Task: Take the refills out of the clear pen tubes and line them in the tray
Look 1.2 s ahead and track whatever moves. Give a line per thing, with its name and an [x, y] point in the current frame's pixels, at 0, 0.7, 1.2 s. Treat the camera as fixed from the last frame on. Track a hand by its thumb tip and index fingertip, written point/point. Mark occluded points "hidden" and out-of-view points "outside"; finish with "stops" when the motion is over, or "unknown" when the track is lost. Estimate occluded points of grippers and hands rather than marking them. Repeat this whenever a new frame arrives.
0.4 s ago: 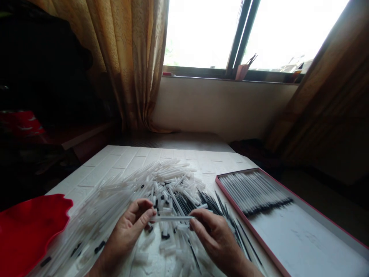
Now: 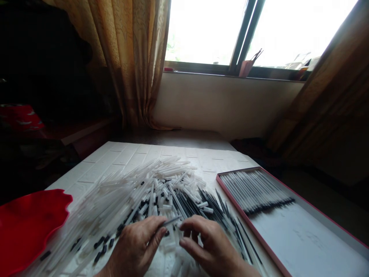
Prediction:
right hand: [182, 242]/[180, 238] [190, 240]/[178, 231] [190, 231]/[186, 225]

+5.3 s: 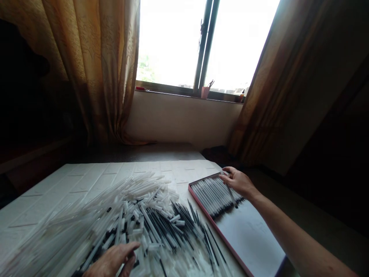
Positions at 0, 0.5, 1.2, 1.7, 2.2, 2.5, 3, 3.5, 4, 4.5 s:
clear pen tube: hidden hidden hidden hidden hidden hidden [137, 232] [128, 242] [125, 239] [129, 237]
right hand: [218, 174]/[220, 172] [216, 180]/[217, 178] [210, 177]/[208, 178] [154, 229]/[157, 234] [153, 204]/[150, 201] [152, 204]/[151, 207] [158, 218]/[155, 215] [155, 232]/[151, 230] [158, 235]/[156, 238] [165, 224]/[160, 218]

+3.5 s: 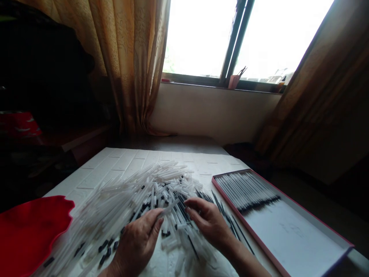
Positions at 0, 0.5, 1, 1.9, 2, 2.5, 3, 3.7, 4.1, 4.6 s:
clear pen tube: [164, 212] [161, 210] [164, 210] [167, 216] [169, 219] [160, 209] [157, 216] [147, 208] stops
black pen refill: hidden hidden [197, 192] [189, 208] [176, 216] hidden hidden hidden hidden hidden
left hand: [162, 222]/[164, 213] [160, 217]/[160, 215] [159, 218]/[162, 211] [163, 220]/[168, 215] [165, 223]/[170, 218] [160, 218]/[163, 211] [158, 211]/[160, 211] [150, 206]/[145, 204] [157, 207]/[150, 210] [155, 203]/[151, 206]
right hand: [185, 210]/[181, 208] [186, 214]/[183, 217] [197, 205]/[190, 199] [204, 202]/[194, 204] [193, 211]/[182, 209] [187, 225]/[181, 225] [188, 229]/[184, 230] [173, 236]/[172, 241] [173, 236]/[173, 241] [178, 226]/[173, 226]

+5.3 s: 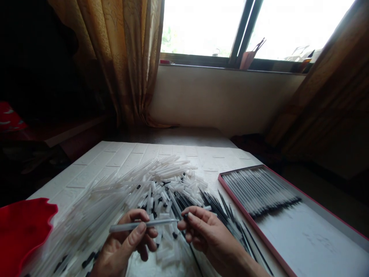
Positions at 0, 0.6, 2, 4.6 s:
clear pen tube: [142, 225] [146, 226] [146, 227] [176, 260]
small black pen end plug: [186, 216] [181, 221] [179, 225] hidden
right hand: [186, 214]/[184, 216] [182, 219]/[181, 221] [178, 225]/[175, 227] [179, 236]/[205, 257]

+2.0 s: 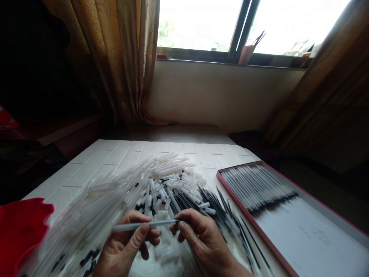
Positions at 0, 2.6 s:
clear pen tube: [144, 225] [174, 256]
right hand: [177, 222]/[173, 224] [178, 233]/[203, 253]

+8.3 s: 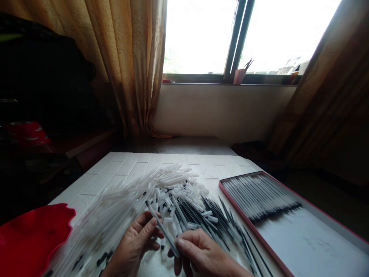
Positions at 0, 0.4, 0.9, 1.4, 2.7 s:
clear pen tube: [163, 229] [163, 229] [163, 229] [172, 224] [167, 232]
left hand: [159, 219]/[160, 217] [160, 219]/[158, 210] [163, 221]/[152, 200] [161, 221]/[156, 221] [166, 240]/[172, 230]
right hand: [173, 241]/[172, 268] [173, 244]/[174, 269] [170, 251]/[173, 265] [182, 224]/[184, 231] [190, 215]/[186, 209]

